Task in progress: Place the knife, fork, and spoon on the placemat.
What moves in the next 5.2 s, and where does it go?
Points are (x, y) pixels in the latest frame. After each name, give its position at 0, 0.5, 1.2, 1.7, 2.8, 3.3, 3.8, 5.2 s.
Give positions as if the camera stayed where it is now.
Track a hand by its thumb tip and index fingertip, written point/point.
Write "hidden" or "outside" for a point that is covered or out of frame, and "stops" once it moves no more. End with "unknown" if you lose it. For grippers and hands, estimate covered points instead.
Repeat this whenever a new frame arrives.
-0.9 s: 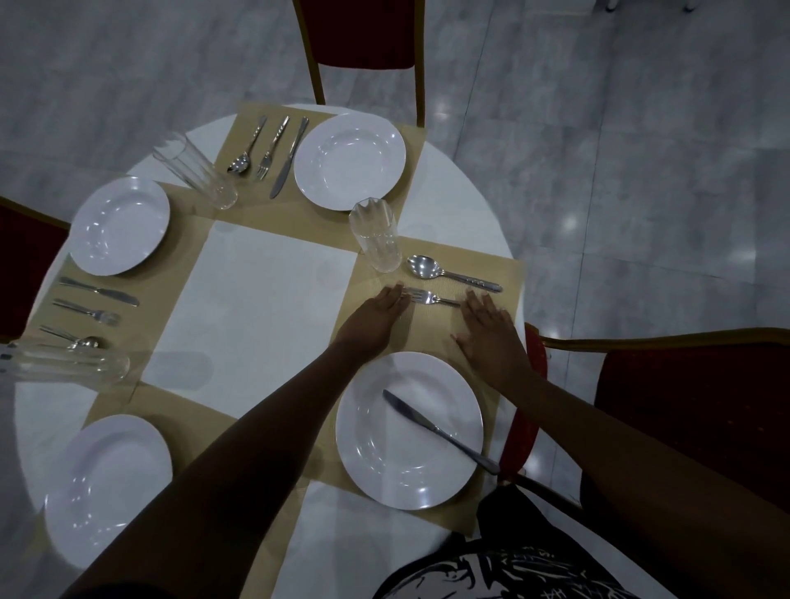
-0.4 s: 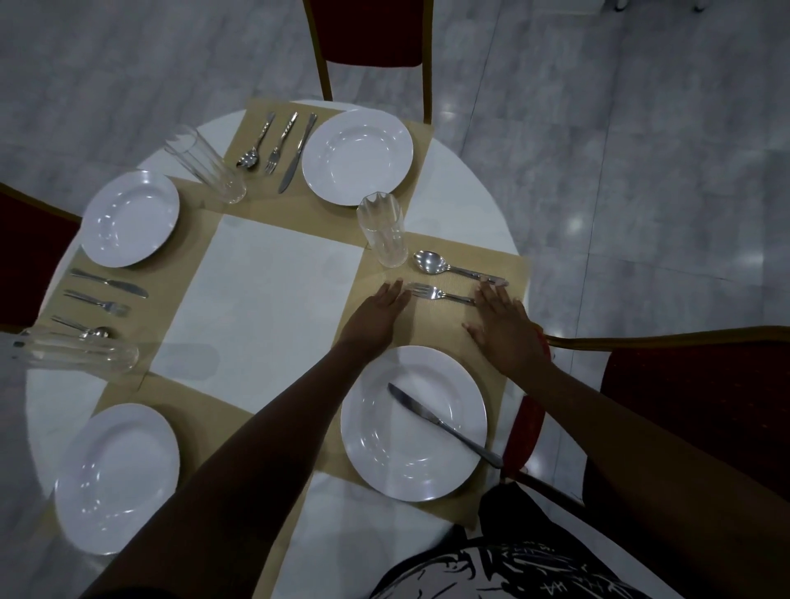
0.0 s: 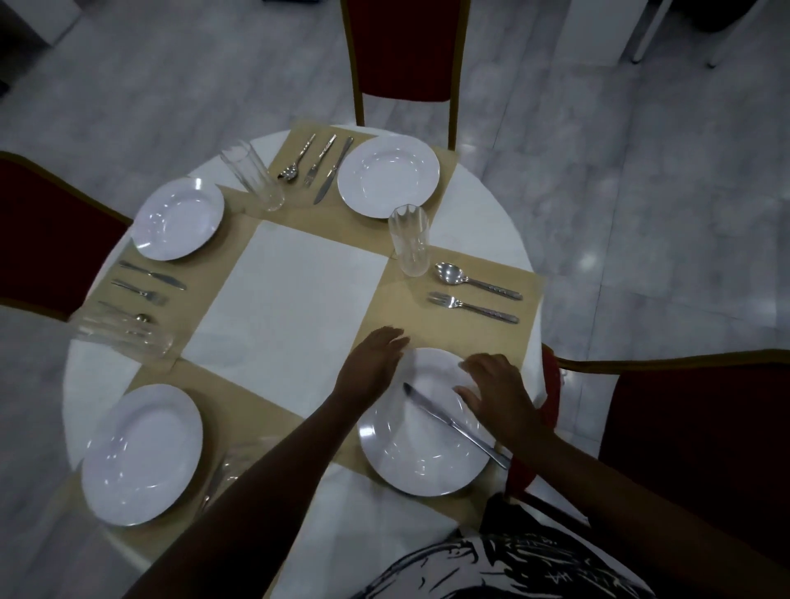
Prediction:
silver table knife: (456, 425) (446, 422) (459, 332) (461, 333) stops
left hand: (397, 354)/(405, 342) (402, 412)/(407, 391) (413, 308)/(414, 312) (415, 314)/(416, 317) (397, 335)/(417, 313) (409, 318)/(425, 290) (432, 297)/(440, 276) (415, 378)/(417, 353)
right hand: (454, 389)/(460, 368) (460, 436)/(461, 428) (477, 344)/(476, 341) (486, 341)/(481, 342) (489, 368)/(498, 347) (488, 345)/(495, 315) (484, 321)/(495, 292) (488, 363)/(486, 334)

